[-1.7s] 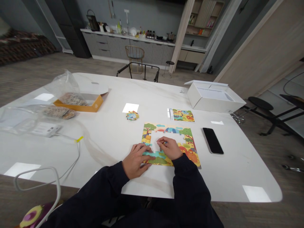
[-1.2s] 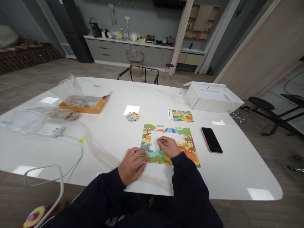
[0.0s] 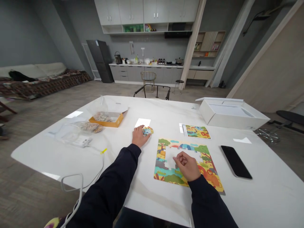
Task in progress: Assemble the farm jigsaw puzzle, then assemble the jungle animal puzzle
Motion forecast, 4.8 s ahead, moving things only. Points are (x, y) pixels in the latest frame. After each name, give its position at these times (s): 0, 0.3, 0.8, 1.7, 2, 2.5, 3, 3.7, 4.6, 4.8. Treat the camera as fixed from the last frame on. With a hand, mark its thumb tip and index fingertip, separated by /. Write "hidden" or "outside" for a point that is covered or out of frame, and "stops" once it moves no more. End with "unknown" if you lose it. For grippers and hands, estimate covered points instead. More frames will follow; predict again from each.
blue and green jigsaw piece: (147, 131) (149, 130) (179, 156) (198, 156) (199, 155) (198, 155) stops
left hand: (149, 134)/(145, 127) (150, 135)/(148, 126) (180, 161)/(180, 154) (196, 159)/(200, 157) (196, 160)/(201, 158) (195, 160)/(199, 159) (196, 160)/(200, 159) (157, 138)/(157, 136) (148, 131)/(146, 128) (147, 131)/(145, 128)
right hand: (173, 157)/(177, 161) (176, 153)/(179, 157) (179, 152)/(185, 153) (206, 152)/(204, 150) (204, 154)/(203, 150) (204, 153)/(203, 151) (204, 153)/(203, 151) (210, 150)/(208, 148) (207, 151)/(208, 152) (207, 151)/(207, 152)

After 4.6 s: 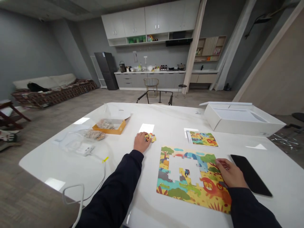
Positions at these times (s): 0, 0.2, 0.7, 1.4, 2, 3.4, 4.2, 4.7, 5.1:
red and yellow jigsaw piece: (150, 137) (149, 137) (147, 136) (186, 162) (184, 163) (184, 163) (182, 162) (182, 162) hidden
orange and yellow jigsaw piece: hidden hidden hidden (152, 139) (152, 139) (152, 139) (150, 138) (150, 138) (185, 164)
left hand: (150, 139)/(148, 136) (149, 139)/(147, 135) (150, 138)/(146, 133) (186, 170)/(187, 158) (184, 169)/(185, 163) (180, 167)/(186, 168) (150, 141)/(147, 134) (150, 141)/(148, 136) (181, 167)/(185, 155)
right hand: (215, 161)/(216, 162) (215, 161)/(216, 162) (216, 161)/(216, 162) (189, 161)/(187, 155) (191, 157)/(191, 152) (187, 166)/(186, 161) (192, 158)/(190, 159) (191, 158)/(190, 159) (185, 163)/(186, 162)

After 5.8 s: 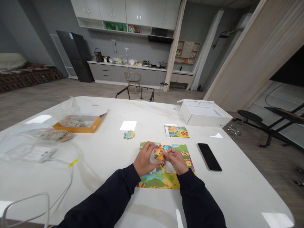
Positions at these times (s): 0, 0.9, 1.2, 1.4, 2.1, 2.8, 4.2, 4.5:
orange and yellow jigsaw piece: (159, 155) (153, 156) (152, 156) (152, 156) (153, 155) (153, 155) hidden hidden
blue elephant jigsaw piece: (129, 135) (129, 135) (129, 135) (129, 135) (128, 134) (131, 134) (170, 154) (170, 154)
left hand: (163, 162)/(160, 147) (151, 160)/(154, 155) (150, 160)/(153, 155) (150, 159)/(153, 154) (129, 137)/(126, 130) (132, 138)/(130, 132) (169, 162)/(171, 158) (169, 160)/(171, 157)
right hand: (164, 152)/(167, 155) (161, 162)/(159, 155) (160, 162)/(159, 156) (160, 162)/(159, 155) (160, 162)/(159, 156) (162, 153)/(161, 151) (178, 153)/(179, 149) (178, 153)/(179, 149)

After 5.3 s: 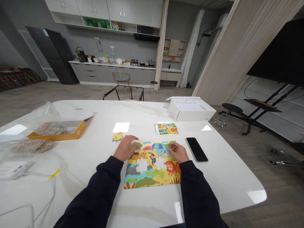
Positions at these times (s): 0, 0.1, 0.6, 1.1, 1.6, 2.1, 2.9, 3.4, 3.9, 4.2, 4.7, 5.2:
yellow jigsaw piece: (117, 137) (117, 137) (117, 136) (116, 137) (136, 149) (150, 154) (152, 151) (147, 153) (150, 156) (158, 166) stops
left hand: (136, 144)/(138, 141) (120, 141)/(121, 138) (119, 139)/(118, 134) (119, 140)/(115, 134) (141, 152)/(139, 142) (151, 159)/(151, 148) (148, 155)/(147, 146) (149, 156)/(147, 148) (151, 159)/(151, 153) (161, 170)/(164, 166) (160, 170)/(165, 168) (159, 173)/(164, 168)
right hand: (168, 149)/(168, 146) (168, 148)/(169, 146) (168, 146)/(169, 146) (168, 146)/(169, 146) (166, 144)/(166, 142) (154, 152)/(157, 152) (156, 149)/(157, 149) (171, 140)/(167, 142) (174, 143)/(174, 145) (172, 145)/(172, 147) stops

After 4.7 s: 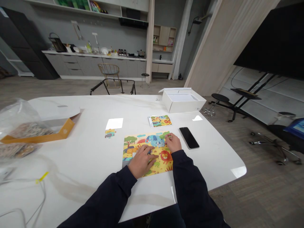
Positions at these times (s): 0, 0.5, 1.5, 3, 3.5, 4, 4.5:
gray hippo jigsaw piece: (110, 133) (110, 133) (109, 135) (135, 157) (117, 160) stops
left hand: (155, 160)/(160, 158) (155, 163)/(160, 158) (110, 138)/(108, 132) (139, 162)/(138, 151) (127, 157)/(127, 144) (112, 143)/(112, 136) (114, 143)/(112, 136)
right hand: (166, 136)/(166, 138) (166, 136)/(166, 139) (165, 136)/(166, 139) (165, 135)/(165, 137) (156, 150)/(153, 140) (154, 131)/(154, 127) (150, 139)/(152, 132)

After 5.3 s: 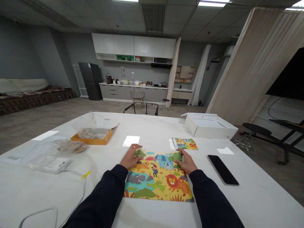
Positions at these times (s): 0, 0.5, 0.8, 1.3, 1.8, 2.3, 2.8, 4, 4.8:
bunch of tree-patterned jigsaw pieces: (140, 153) (139, 154) (135, 151) (137, 159) (135, 162) (135, 159) (134, 158) (128, 188) (130, 193)
left hand: (141, 157)/(143, 148) (139, 156)/(142, 152) (138, 152)/(137, 146) (138, 163)/(138, 158) (134, 166)/(135, 158) (138, 163)/(137, 155) (140, 159)/(138, 155) (127, 195)/(132, 181) (128, 202)/(132, 182)
right hand: (175, 160)/(176, 151) (176, 158)/(178, 152) (177, 155)/(177, 151) (177, 154)/(178, 149) (174, 157)/(174, 153) (139, 174)/(136, 162) (139, 173)/(139, 162) (140, 183)/(138, 162) (140, 187)/(140, 162)

